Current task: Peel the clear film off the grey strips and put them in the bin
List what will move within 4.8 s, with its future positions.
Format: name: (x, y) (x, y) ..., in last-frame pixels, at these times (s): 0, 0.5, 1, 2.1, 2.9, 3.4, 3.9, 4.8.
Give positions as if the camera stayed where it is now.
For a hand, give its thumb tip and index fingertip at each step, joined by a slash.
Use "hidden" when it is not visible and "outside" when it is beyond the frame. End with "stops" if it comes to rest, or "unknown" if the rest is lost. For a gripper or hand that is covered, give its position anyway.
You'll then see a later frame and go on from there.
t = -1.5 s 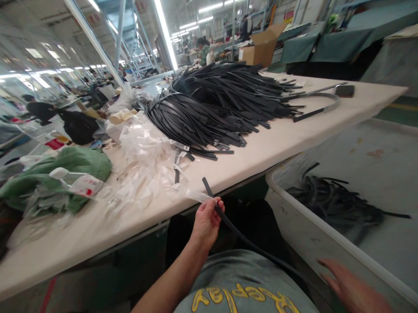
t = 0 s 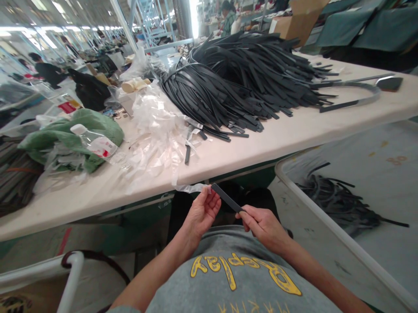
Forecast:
grey strip: (228, 199) (226, 207) (214, 222) (166, 227) (192, 220) (189, 229) (210, 224) (202, 245)
clear film sleeve: (192, 188) (194, 187) (173, 206) (145, 231) (158, 225) (159, 223) (159, 226) (164, 226)
left hand: (207, 187)/(209, 189) (208, 192)/(211, 194) (195, 214)/(199, 213) (155, 227)/(156, 224) (165, 224)/(168, 220) (164, 226)/(170, 220) (169, 225)/(174, 220) (165, 227)/(169, 224)
right hand: (240, 213)/(239, 224) (236, 217)/(239, 230) (223, 221)/(213, 211) (168, 226)/(158, 216) (206, 225)/(192, 230) (182, 232)/(178, 242) unknown

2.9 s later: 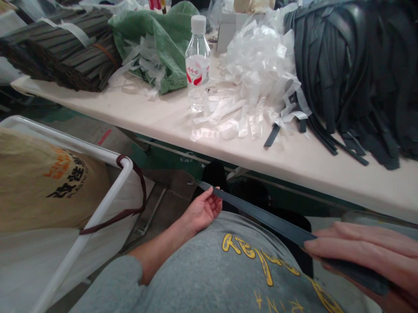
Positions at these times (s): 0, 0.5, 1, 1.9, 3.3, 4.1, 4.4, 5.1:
grey strip: (268, 219) (262, 226) (267, 227) (260, 246) (229, 219) (292, 216) (376, 270) (395, 274)
clear film sleeve: (204, 186) (206, 185) (206, 188) (209, 191) (209, 203) (284, 225) (371, 275) (385, 272)
left hand: (211, 189)/(216, 189) (210, 191)/(217, 190) (216, 194)/(223, 194) (210, 192)/(215, 193) (172, 168)/(179, 163) (257, 218)/(255, 219) (347, 259)/(339, 247) (369, 266)/(355, 259)
right hand: (330, 259)/(305, 250) (306, 251)/(284, 251) unknown

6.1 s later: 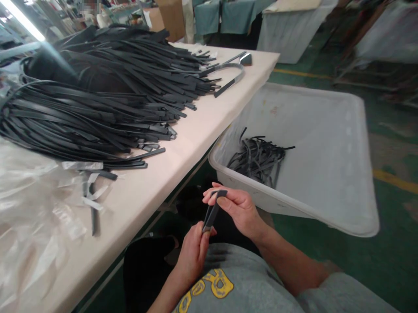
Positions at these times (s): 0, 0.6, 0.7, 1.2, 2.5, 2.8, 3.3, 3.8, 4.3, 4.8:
grey strip: (211, 216) (289, 131) hidden hidden hidden hidden hidden hidden hidden hidden
clear film sleeve: (207, 228) (266, 145) hidden hidden hidden hidden hidden hidden hidden hidden
clear film sleeve: hidden hidden hidden hidden (95, 284) (68, 301) outside outside (82, 311) (109, 288)
left hand: (210, 232)/(216, 235) (173, 244)/(176, 235) (169, 248)/(174, 238) outside outside outside outside/(92, 298) outside/(94, 304) outside/(124, 301) (132, 303)/(145, 301)
right hand: (217, 198)/(210, 205) (319, 122)/(317, 108) unknown

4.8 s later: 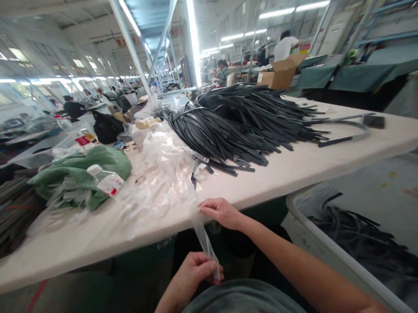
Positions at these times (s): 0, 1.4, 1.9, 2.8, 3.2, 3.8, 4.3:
clear film sleeve: (204, 241) (227, 199) (230, 217) (213, 231) (192, 238) (197, 252) (174, 282)
grey strip: hidden hidden hidden (227, 233) (248, 280) (246, 276) (219, 300)
grey strip: hidden hidden hidden (235, 233) (298, 278) (275, 272) (220, 287)
left hand: (218, 264)/(221, 274) (235, 199)/(238, 200) (256, 223)/(262, 225) (236, 241)/(239, 241) (204, 242)/(207, 242) (218, 258)/(218, 262) (197, 295)/(201, 294)

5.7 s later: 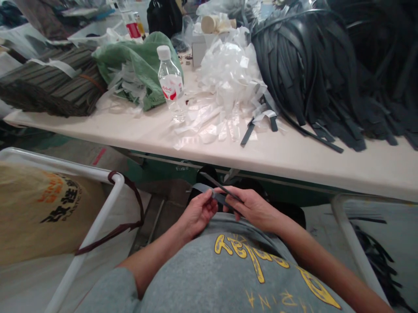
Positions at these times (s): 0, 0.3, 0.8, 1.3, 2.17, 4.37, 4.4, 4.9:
clear film sleeve: (202, 188) (200, 187) (202, 189) (208, 193) (216, 201) hidden hidden hidden
grey strip: (221, 198) (226, 205) (228, 209) (216, 198) (226, 193) hidden hidden hidden
grey strip: (225, 190) (254, 217) (256, 256) (221, 224) (298, 189) hidden hidden (269, 164)
clear film sleeve: hidden hidden hidden hidden hidden (233, 127) (234, 127) (246, 160)
left hand: (211, 192)/(211, 193) (204, 188)/(205, 189) (205, 191)/(208, 191) (221, 202)/(223, 202) (212, 209)/(217, 207) (233, 135)/(231, 138) (233, 135)/(231, 138) (241, 177)/(239, 180)
right hand: (224, 198)/(215, 192) (254, 214)/(239, 205) (257, 233)/(242, 226) (232, 211)/(220, 211) (295, 196)/(276, 197) unknown

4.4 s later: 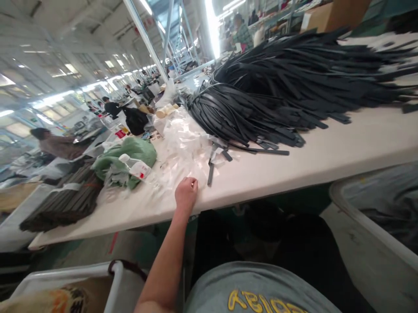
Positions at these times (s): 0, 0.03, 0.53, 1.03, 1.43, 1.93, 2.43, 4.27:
grey strip: hidden hidden (224, 199) (207, 202) (243, 225) (238, 236) (251, 244) (284, 257)
clear film sleeve: (194, 177) (193, 176) (205, 205) (205, 210) (204, 206) (208, 199) (217, 205) (245, 211)
left hand: (196, 183)/(197, 184) (195, 183)/(196, 185) (206, 223)/(208, 226) (214, 227)/(219, 225) (209, 210)/(211, 214) (221, 213)/(223, 214) (234, 227)/(236, 228) (292, 263)/(294, 262)

